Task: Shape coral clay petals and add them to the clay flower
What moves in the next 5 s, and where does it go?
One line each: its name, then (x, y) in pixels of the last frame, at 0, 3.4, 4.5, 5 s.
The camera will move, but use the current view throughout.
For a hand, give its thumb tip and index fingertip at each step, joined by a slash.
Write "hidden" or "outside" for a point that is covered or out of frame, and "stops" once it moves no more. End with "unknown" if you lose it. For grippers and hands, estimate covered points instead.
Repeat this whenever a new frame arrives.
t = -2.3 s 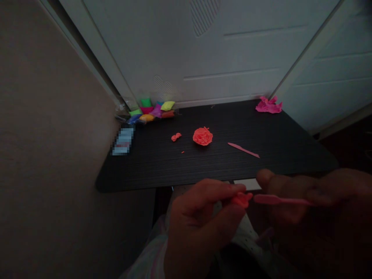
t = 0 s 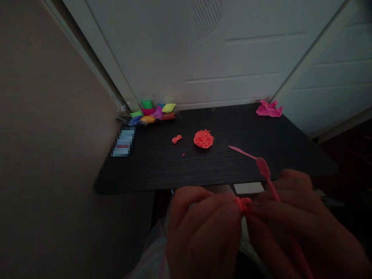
small coral clay petal piece: (243, 205) (241, 217) (203, 182) (213, 190)
pink sculpting tool with paddle end: (286, 223) hidden hidden (269, 227)
left hand: (234, 214)/(239, 208) (245, 223)/(244, 209) (202, 176)/(199, 176) unknown

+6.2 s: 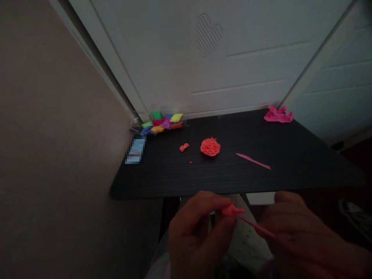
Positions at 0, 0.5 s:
small coral clay petal piece: (232, 211) (237, 217)
left hand: (235, 218)/(238, 205) (241, 226)/(244, 213)

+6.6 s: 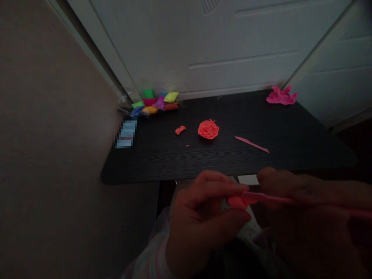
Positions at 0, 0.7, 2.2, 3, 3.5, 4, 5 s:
small coral clay petal piece: (237, 201) (238, 200) (231, 188) (229, 186) (236, 190) (208, 162) (211, 164)
pink sculpting tool with paddle end: (314, 205) (314, 187) (308, 215) (306, 193) (305, 183) (292, 167) (280, 166)
left hand: (252, 222)/(244, 191) (251, 216)/(244, 188) (228, 189)/(226, 184) (228, 188)/(232, 180) (231, 193)/(235, 182) (206, 165)/(205, 159) (210, 165)/(206, 160)
right hand: (323, 210)/(304, 200) (304, 187)/(296, 188) (276, 205)/(260, 242) unknown

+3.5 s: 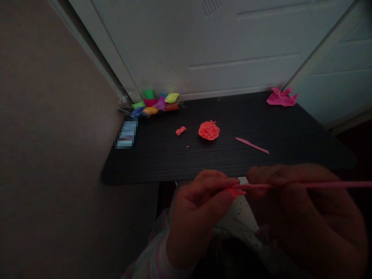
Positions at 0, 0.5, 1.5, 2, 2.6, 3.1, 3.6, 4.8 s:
small coral clay petal piece: (237, 191) (209, 163) (212, 165) (208, 162) (229, 179) (245, 203) (244, 203) (238, 197)
pink sculpting tool with paddle end: (305, 185) (293, 169) (281, 168) (283, 169) (275, 159) (267, 176) (272, 176) (282, 178)
left hand: (232, 194)/(236, 184) (207, 166)/(205, 160) (210, 166)/(206, 161) (206, 166)/(202, 160) (225, 179)/(225, 174) (238, 202)/(234, 196) (237, 200)/(233, 197) (232, 192)/(229, 193)
right hand: (284, 191)/(279, 184) (269, 166)/(261, 167) (264, 168)/(258, 166) (266, 167)/(258, 166) (253, 165)/(244, 166) (245, 198)/(243, 192) (244, 198)/(246, 199) (244, 195)/(243, 195)

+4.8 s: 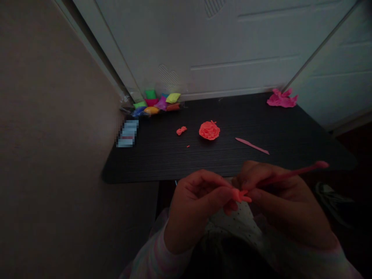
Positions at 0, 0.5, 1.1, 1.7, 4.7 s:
small coral clay petal piece: (239, 195) (240, 195) (239, 194) (208, 164) (252, 188)
pink sculpting tool with paddle end: (282, 177) (282, 180) (284, 181) (270, 164) (306, 235)
left hand: (233, 191)/(231, 191) (231, 190)/(231, 190) (232, 188)/(232, 188) (207, 169)/(203, 162) (269, 189)/(247, 181)
right hand: (245, 193)/(244, 194) (242, 192)/(243, 195) (241, 192)/(241, 194) (261, 159)/(239, 165) (273, 248)/(275, 245)

